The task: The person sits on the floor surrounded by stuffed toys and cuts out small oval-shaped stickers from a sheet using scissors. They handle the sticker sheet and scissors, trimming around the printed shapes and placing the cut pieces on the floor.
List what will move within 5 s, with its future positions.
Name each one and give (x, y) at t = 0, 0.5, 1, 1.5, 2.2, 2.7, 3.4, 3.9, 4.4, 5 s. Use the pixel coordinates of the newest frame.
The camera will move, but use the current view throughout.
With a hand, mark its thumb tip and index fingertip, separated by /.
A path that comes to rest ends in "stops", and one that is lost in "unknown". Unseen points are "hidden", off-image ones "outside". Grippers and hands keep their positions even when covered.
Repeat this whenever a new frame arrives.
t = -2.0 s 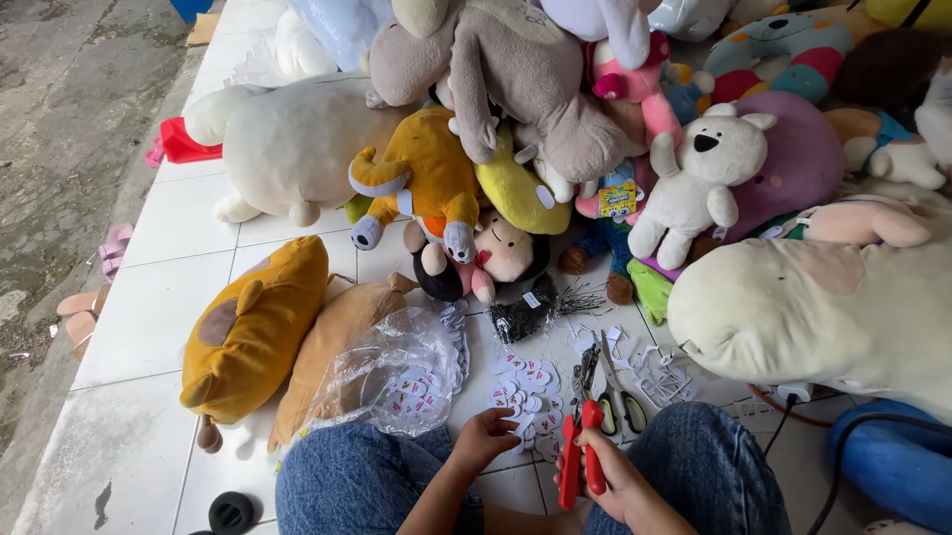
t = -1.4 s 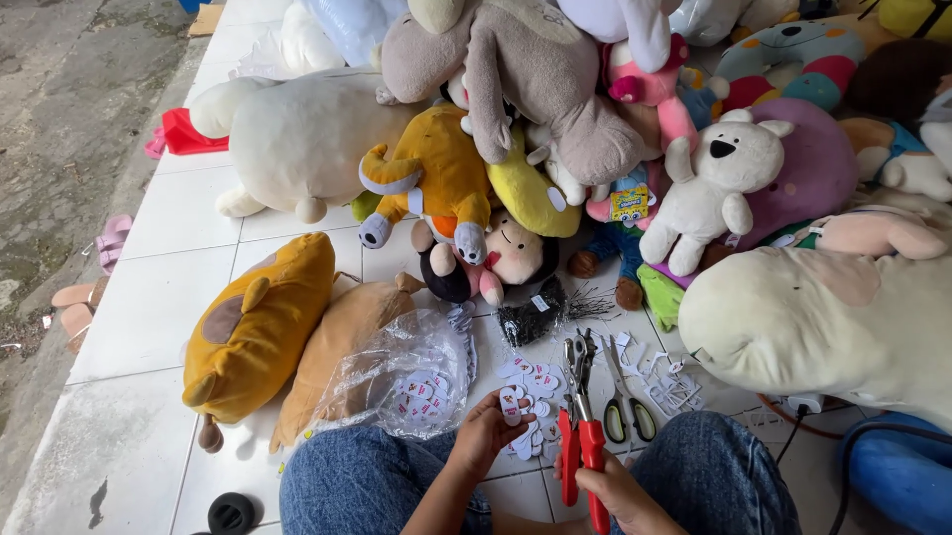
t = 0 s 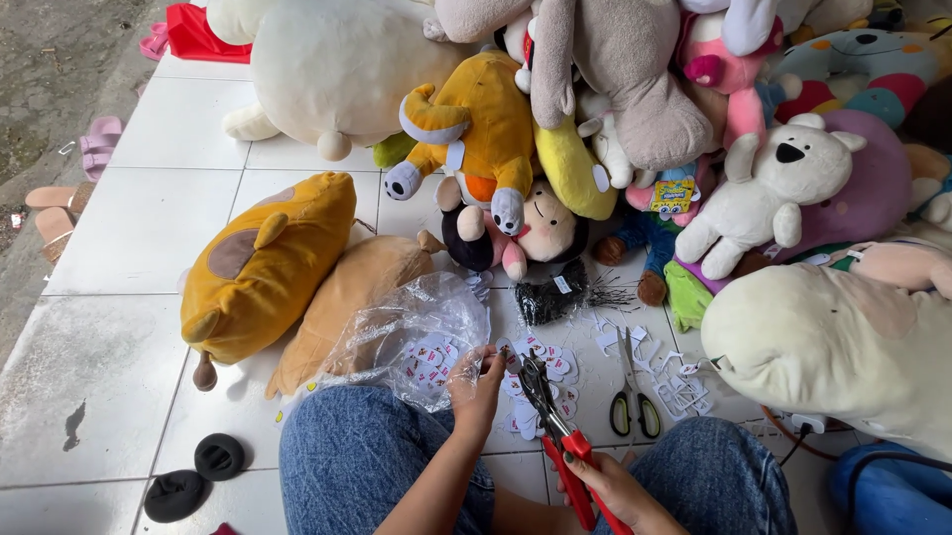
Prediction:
red-handled hole punch pliers: (561, 432) (544, 428) (528, 427) (528, 427) (525, 426) (536, 432) (589, 433) (584, 437) (567, 409) (532, 336)
white oval printed sticker: (509, 358) (509, 360) (507, 358) (510, 357) (509, 356) (505, 370) (497, 355) (509, 346) (560, 312) (555, 312)
left hand: (500, 356)/(498, 351) (501, 358)/(501, 353) (502, 362)/(503, 360) (506, 359)/(506, 358) (506, 359)/(507, 358) (508, 365)/(502, 367) (499, 352)/(500, 355) (505, 348)/(503, 350) (554, 314)/(555, 316) (551, 313)/(551, 301)
right hand: (568, 455)/(554, 469) (569, 452)/(552, 471) (571, 452)/(548, 470) (566, 455)/(552, 473) (563, 458)/(552, 476) (555, 467)/(555, 487) (549, 465)/(542, 459) (524, 476)/(554, 448) (539, 444)/(549, 438) (625, 415)/(635, 400)

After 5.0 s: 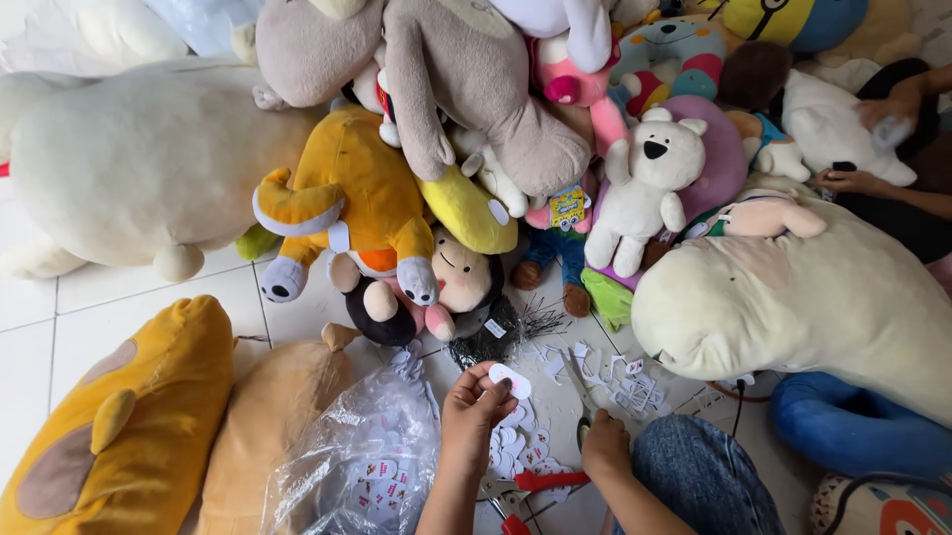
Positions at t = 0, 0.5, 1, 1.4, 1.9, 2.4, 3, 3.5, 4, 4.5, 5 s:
black and green scissors: (588, 409) (616, 460) (610, 483) (635, 467) (610, 458) (614, 463) (620, 470) (616, 468) stops
white oval printed sticker: (509, 380) (546, 406) (572, 428) (599, 439) (564, 417) (572, 423) (578, 427) (576, 427) (573, 435) stops
left hand: (505, 384)/(499, 368) (539, 404)/(527, 394) (569, 428)/(567, 424) (589, 441)/(581, 411) (555, 421)/(544, 398) (560, 431)/(551, 397) (570, 435)/(558, 402) (567, 436)/(556, 409) (565, 441)/(553, 412) stops
right hand: (598, 441)/(601, 420) (608, 464)/(600, 454) (606, 523)/(598, 460) (613, 468)/(606, 462) (606, 454)/(584, 476) (615, 480)/(590, 497) (617, 496)/(599, 504) (615, 485)/(599, 511) (617, 486)/(591, 518) (605, 515)/(591, 515) (603, 520)/(588, 514)

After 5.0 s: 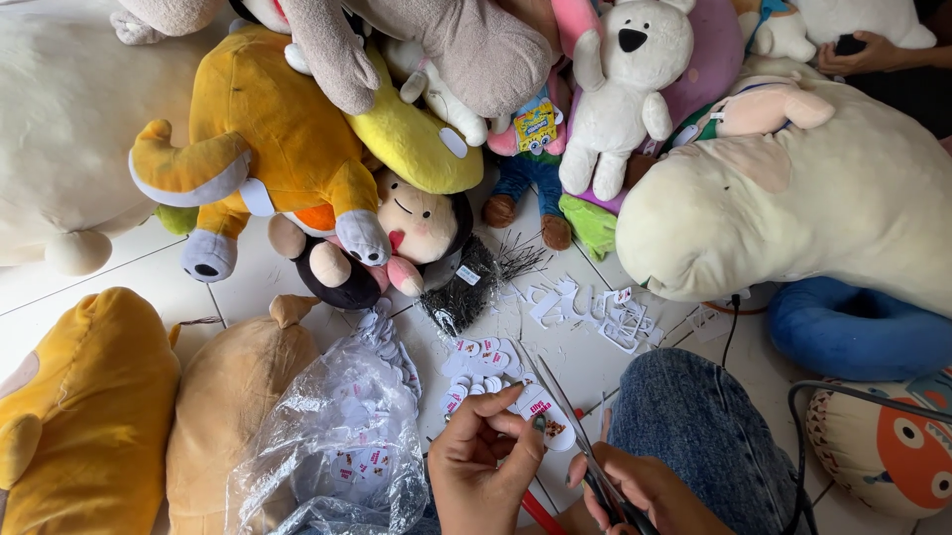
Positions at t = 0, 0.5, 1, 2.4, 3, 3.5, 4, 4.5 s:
left hand: (537, 428)/(525, 396) (535, 424)/(524, 392) (535, 423)/(524, 392) (534, 410)/(522, 383) (542, 417)/(533, 386) (545, 413)/(537, 384) stops
right hand: (580, 504)/(567, 490) (580, 501)/(567, 491) (587, 509)/(574, 494) (581, 494)/(582, 487) (589, 468)/(589, 484) (593, 463)/(583, 477) (590, 468)/(585, 476) (596, 438)/(574, 468)

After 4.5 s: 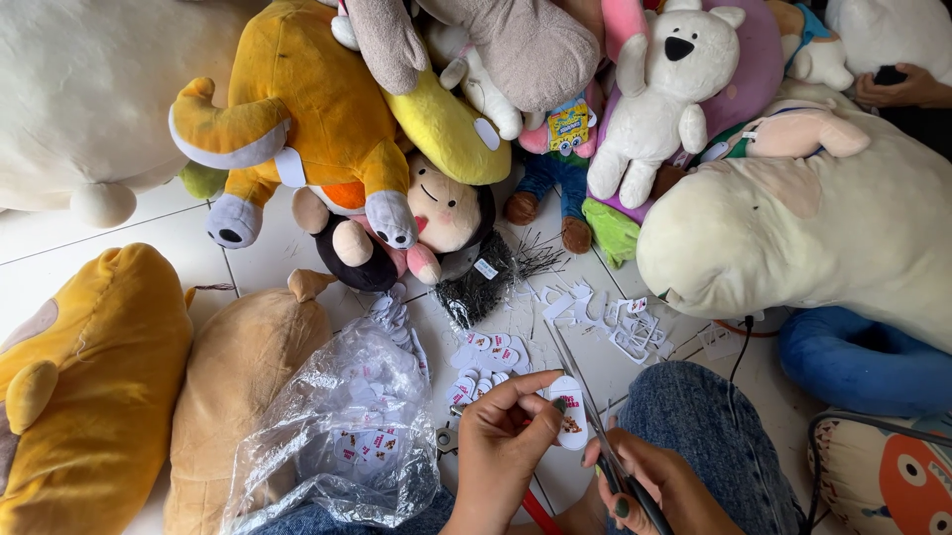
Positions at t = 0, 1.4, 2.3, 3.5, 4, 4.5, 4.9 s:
left hand: (555, 407)/(563, 378) (568, 410)/(572, 383) (572, 415)/(573, 387) (561, 406)/(558, 378) (557, 409)/(558, 389) stops
right hand: (610, 440)/(585, 468) (613, 487)/(571, 448) (618, 476)/(564, 429) (615, 482)/(582, 459) stops

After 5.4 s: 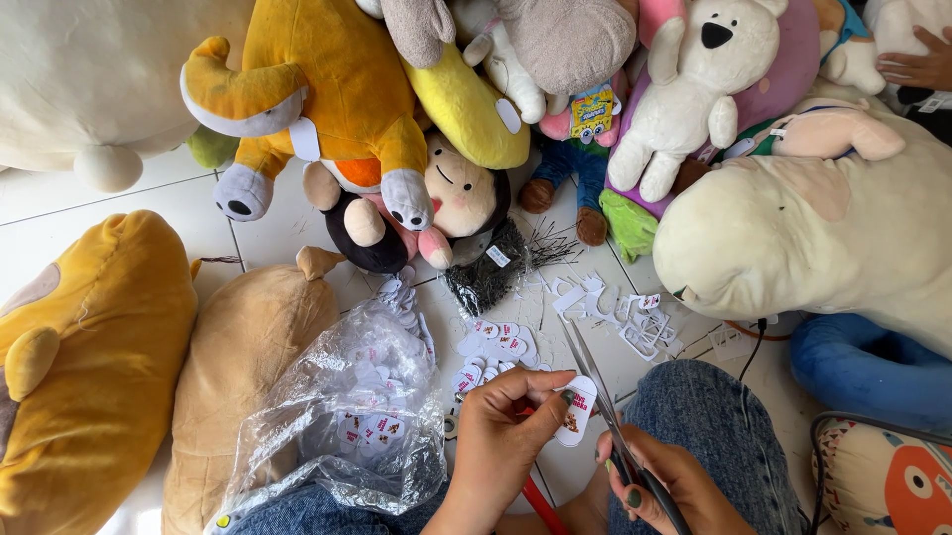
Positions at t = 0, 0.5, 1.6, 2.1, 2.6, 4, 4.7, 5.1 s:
left hand: (565, 397)/(575, 378) (564, 399)/(578, 382) (559, 403)/(576, 387) (559, 401)/(572, 390) (558, 395)/(572, 387) (579, 397)/(570, 396) stops
right hand: (624, 486)/(596, 464) (627, 488)/(594, 466) (618, 462)/(602, 471) (614, 484)/(599, 470) (621, 444)/(599, 456) (624, 493)/(575, 444) (629, 494)/(585, 457) (629, 489)/(589, 461)

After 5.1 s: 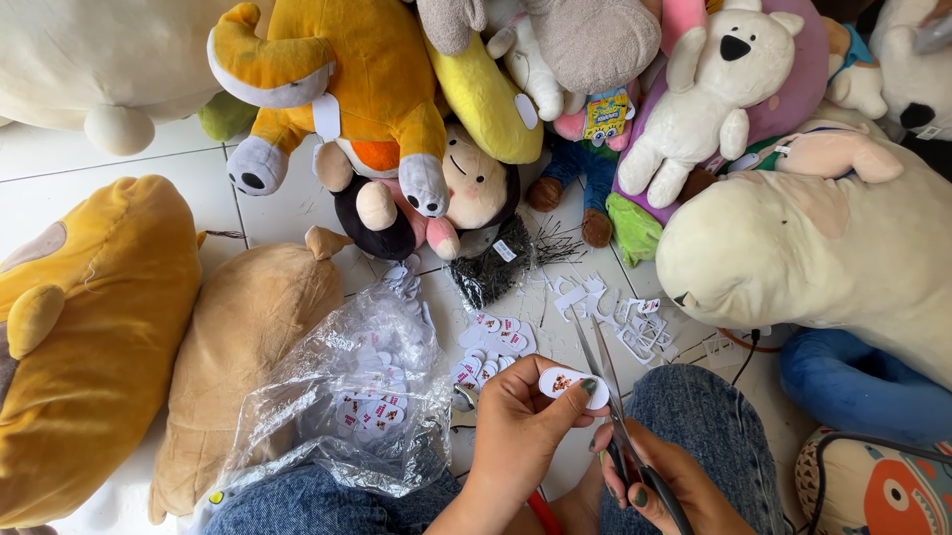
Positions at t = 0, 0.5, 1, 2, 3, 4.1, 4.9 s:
white oval printed sticker: (573, 388) (575, 398) (574, 398) (571, 397) (594, 373) (594, 381) (593, 384)
left hand: (590, 387)/(580, 387) (592, 397)/(585, 400) (591, 396)/(582, 403) (589, 396)/(579, 403) (578, 379)/(553, 349) (578, 384)/(573, 365) (581, 387)/(577, 365)
right hand: (633, 477)/(590, 451) (628, 478)/(594, 461) (646, 485)/(591, 459) (636, 482)/(592, 466) (649, 471)/(610, 453) stops

